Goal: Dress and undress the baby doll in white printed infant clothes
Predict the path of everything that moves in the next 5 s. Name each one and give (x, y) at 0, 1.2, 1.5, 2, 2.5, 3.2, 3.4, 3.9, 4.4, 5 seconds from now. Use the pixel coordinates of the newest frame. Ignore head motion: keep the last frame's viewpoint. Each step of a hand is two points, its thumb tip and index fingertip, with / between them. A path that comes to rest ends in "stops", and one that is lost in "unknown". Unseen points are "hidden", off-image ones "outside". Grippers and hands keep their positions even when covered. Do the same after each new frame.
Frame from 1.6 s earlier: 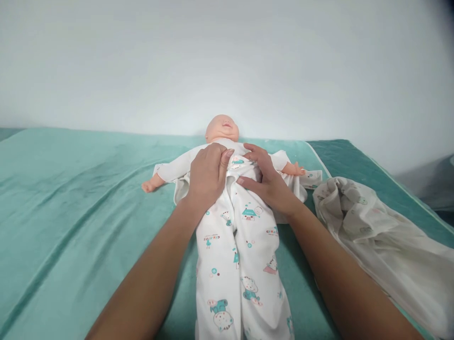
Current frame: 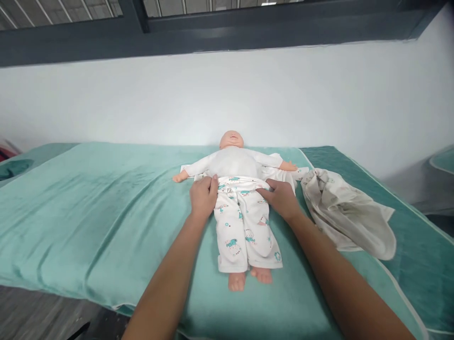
white pants with teal print: (245, 222) (244, 224) (241, 215) (241, 211) (240, 215) (240, 219) (241, 220) (240, 226) (240, 229) (245, 237)
left hand: (215, 177)/(210, 193) (218, 193)/(215, 185) (220, 185)/(217, 173) (219, 183)/(214, 179) (219, 186)/(214, 188) (228, 220)/(219, 209) (234, 223)/(223, 205) (225, 224)/(222, 215) (222, 228)/(220, 226) (246, 273)/(228, 225)
right hand: (256, 189)/(273, 195) (254, 196)/(257, 192) (253, 187)/(254, 183) (254, 186)/(255, 183) (252, 208)/(260, 210) (251, 208)/(254, 200) (252, 211)/(253, 205) (252, 239)/(253, 229) (249, 263)/(253, 232) (252, 256)/(258, 237)

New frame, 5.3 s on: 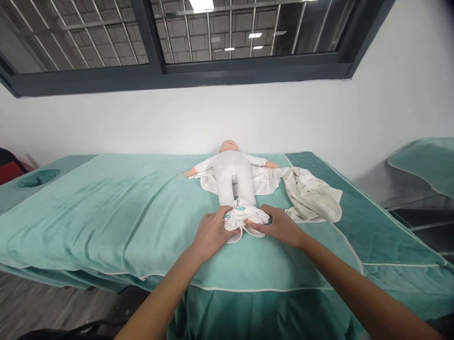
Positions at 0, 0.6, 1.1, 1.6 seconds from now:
white pants with teal print: (245, 219) (241, 238) (253, 205) (251, 218)
left hand: (237, 230)/(234, 211) (215, 257)/(223, 242) (224, 152)/(220, 146) (241, 184)/(237, 171)
right hand: (250, 224)/(258, 222) (264, 238)/(272, 230) (249, 167)/(259, 166) (260, 135)/(275, 147)

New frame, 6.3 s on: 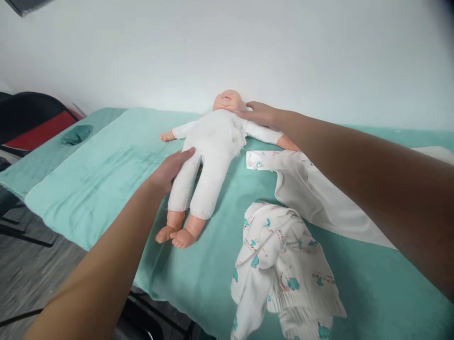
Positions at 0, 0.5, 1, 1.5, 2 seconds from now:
baby doll: (211, 142) (214, 152) stops
white shirt with teal print: (326, 196) (351, 193) hidden hidden outside
left hand: (196, 147)/(201, 158) (293, 260)/(270, 240) unknown
right hand: (235, 111)/(241, 115) (336, 159)/(341, 157) unknown

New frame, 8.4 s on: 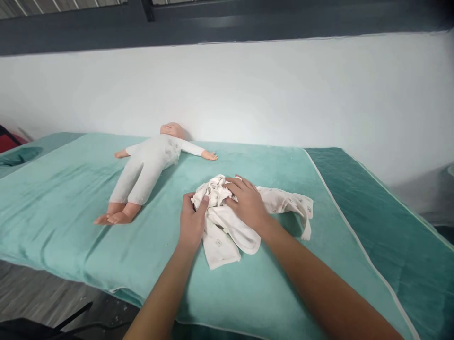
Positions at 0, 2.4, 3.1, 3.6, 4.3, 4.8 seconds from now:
cream long-sleeved baby shirt: (234, 227) (241, 209) (235, 209) (244, 195) (326, 232) (263, 206)
crumpled cream baby pants: (215, 192) hidden (366, 211) stops
left hand: (207, 197)/(200, 197) (212, 189)/(216, 183) (212, 186)/(215, 182) (224, 167)/(224, 168) (207, 164)/(215, 155) (208, 172)/(200, 178)

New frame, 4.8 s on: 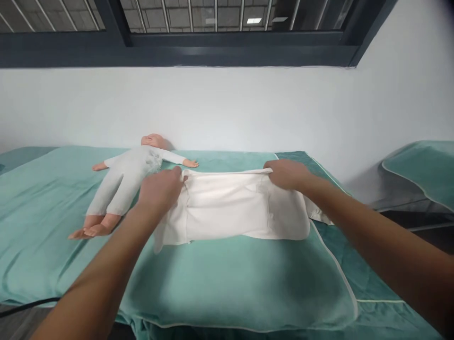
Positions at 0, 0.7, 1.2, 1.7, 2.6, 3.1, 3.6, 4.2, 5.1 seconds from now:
cream long-sleeved baby shirt: (234, 206) (225, 201) (227, 190) stops
left hand: (186, 180)/(178, 186) (214, 182)/(206, 170) (217, 174)/(207, 162) (218, 170)/(208, 160) (220, 183)/(209, 176) (219, 189)/(211, 181) (216, 191)/(207, 182) (208, 185)/(207, 182) (208, 182)/(210, 179)
right hand: (275, 177)/(266, 176) (236, 185)/(241, 173) (235, 173)/(242, 165) (235, 173)/(244, 165) (232, 185)/(239, 176) (231, 194)/(238, 183) (231, 209)/(237, 195) (233, 216)/(238, 201) unknown

